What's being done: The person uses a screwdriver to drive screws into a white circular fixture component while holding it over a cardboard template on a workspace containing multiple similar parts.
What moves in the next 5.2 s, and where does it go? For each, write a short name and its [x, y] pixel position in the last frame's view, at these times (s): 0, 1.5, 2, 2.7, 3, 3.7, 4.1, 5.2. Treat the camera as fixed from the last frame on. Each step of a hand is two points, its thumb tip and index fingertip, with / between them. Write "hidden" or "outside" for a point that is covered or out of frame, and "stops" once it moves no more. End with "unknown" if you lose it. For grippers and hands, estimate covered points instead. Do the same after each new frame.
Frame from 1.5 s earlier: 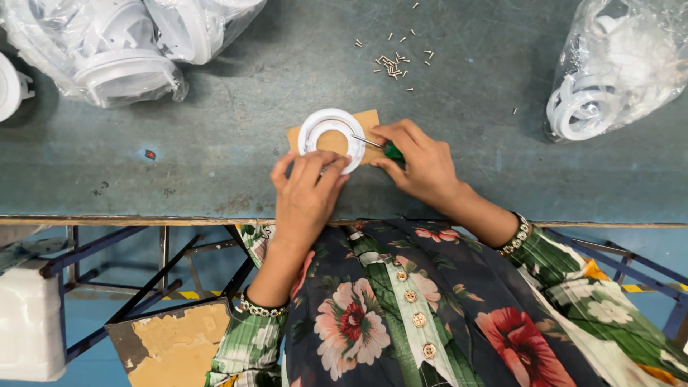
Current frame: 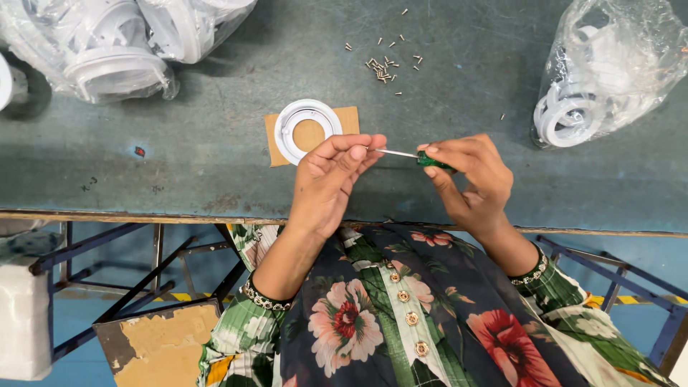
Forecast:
white plastic ring fixture: [308, 132] [319, 135] [326, 130] [327, 132] [324, 132] stops
green-handled screwdriver: [421, 158] [419, 146] [405, 150] [401, 149] [401, 148] [409, 151] [418, 155] [407, 155]
left hand: [356, 150]/[367, 142] [354, 162]/[332, 134] [351, 155]/[343, 137] [354, 159]/[343, 140] [353, 159]/[342, 141] stops
right hand: [424, 165]/[432, 152] [425, 152]/[424, 138] [410, 158]/[409, 141] [407, 155]/[403, 141] [409, 152]/[403, 139] [404, 158]/[415, 139] [410, 153]/[418, 143] [396, 160]/[411, 146]

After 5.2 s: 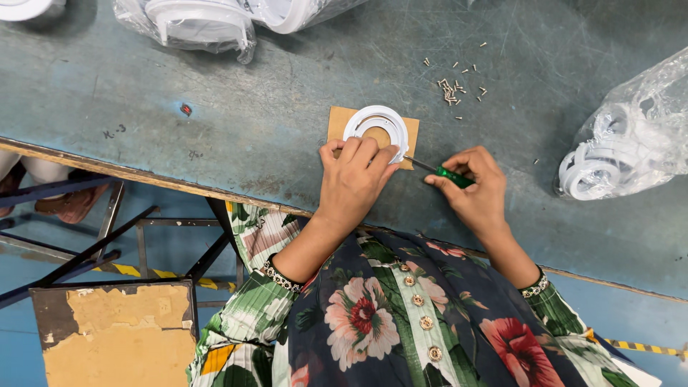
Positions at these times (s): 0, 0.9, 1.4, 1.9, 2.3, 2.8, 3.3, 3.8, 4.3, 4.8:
green-handled screwdriver: [443, 173] [437, 173] [434, 171] [443, 157] [441, 156] [444, 145] [481, 141] [488, 158] [498, 150] [490, 155]
left hand: [397, 168]/[395, 148] [395, 166]/[393, 146] [393, 164]/[392, 145] [384, 169]/[387, 155] [363, 165]/[356, 139] [367, 157]/[368, 147] [364, 158]/[368, 146] [445, 118]/[449, 105] [454, 133]/[454, 127] [446, 136]/[446, 132]
right hand: [431, 175]/[448, 166] [426, 176]/[442, 168] [422, 173]/[438, 166] [434, 156]/[442, 152] [428, 154]/[441, 153] [420, 145]/[445, 137] [475, 140]/[482, 131] [482, 161]/[491, 148] [494, 157]/[508, 146] [486, 159]/[498, 152]

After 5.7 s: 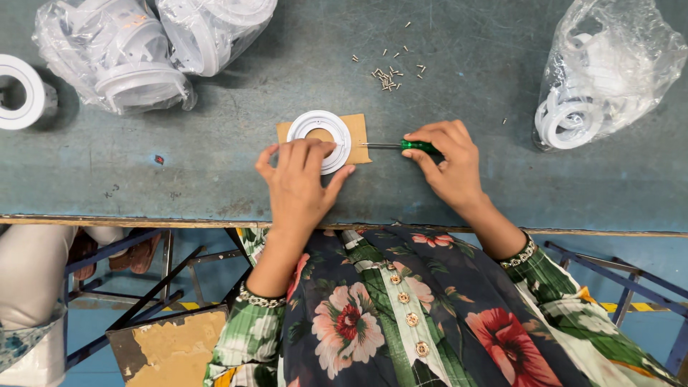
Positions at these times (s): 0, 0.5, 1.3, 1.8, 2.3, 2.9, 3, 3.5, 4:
left hand: [350, 167]/[330, 147] [345, 159]/[336, 148] [346, 161]/[336, 145] [346, 165]/[336, 149] [347, 170]/[337, 152] [351, 161]/[343, 142] [349, 162]/[341, 135] [350, 153]/[347, 136] [350, 147]/[342, 130]
right hand: [406, 152]/[409, 138] [397, 149]/[399, 134] [396, 146]/[397, 131] [391, 147]/[402, 130] stops

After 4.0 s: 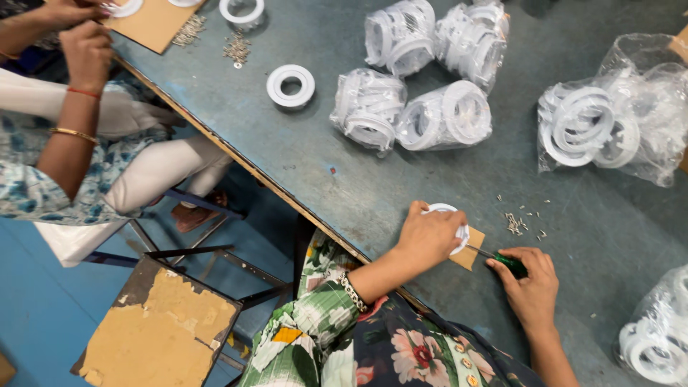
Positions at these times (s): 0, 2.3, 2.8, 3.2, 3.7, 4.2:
left hand: [460, 240]/[462, 226] outside [447, 267]/[469, 256] outside [469, 252]/[468, 230] [461, 245]/[454, 226]

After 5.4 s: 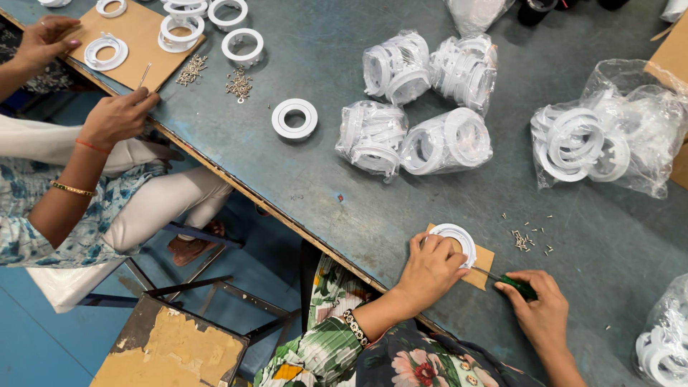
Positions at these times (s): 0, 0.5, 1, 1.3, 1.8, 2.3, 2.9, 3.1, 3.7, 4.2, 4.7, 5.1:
green-handled screwdriver: [502, 279] [502, 280] [504, 280] [505, 280] [505, 284] [505, 286] [503, 287] [503, 286] [501, 288] [503, 291] [502, 292] [496, 295]
right hand: [501, 284]/[513, 276] [503, 285]/[513, 277] [503, 285]/[514, 276] [504, 285]/[513, 276] [507, 285]/[510, 279] [500, 289]/[512, 281] [503, 288]/[508, 281] [504, 287]/[508, 282] [497, 292]/[507, 284] [495, 293]/[506, 282] [502, 291]/[502, 285] [487, 297]/[501, 290]

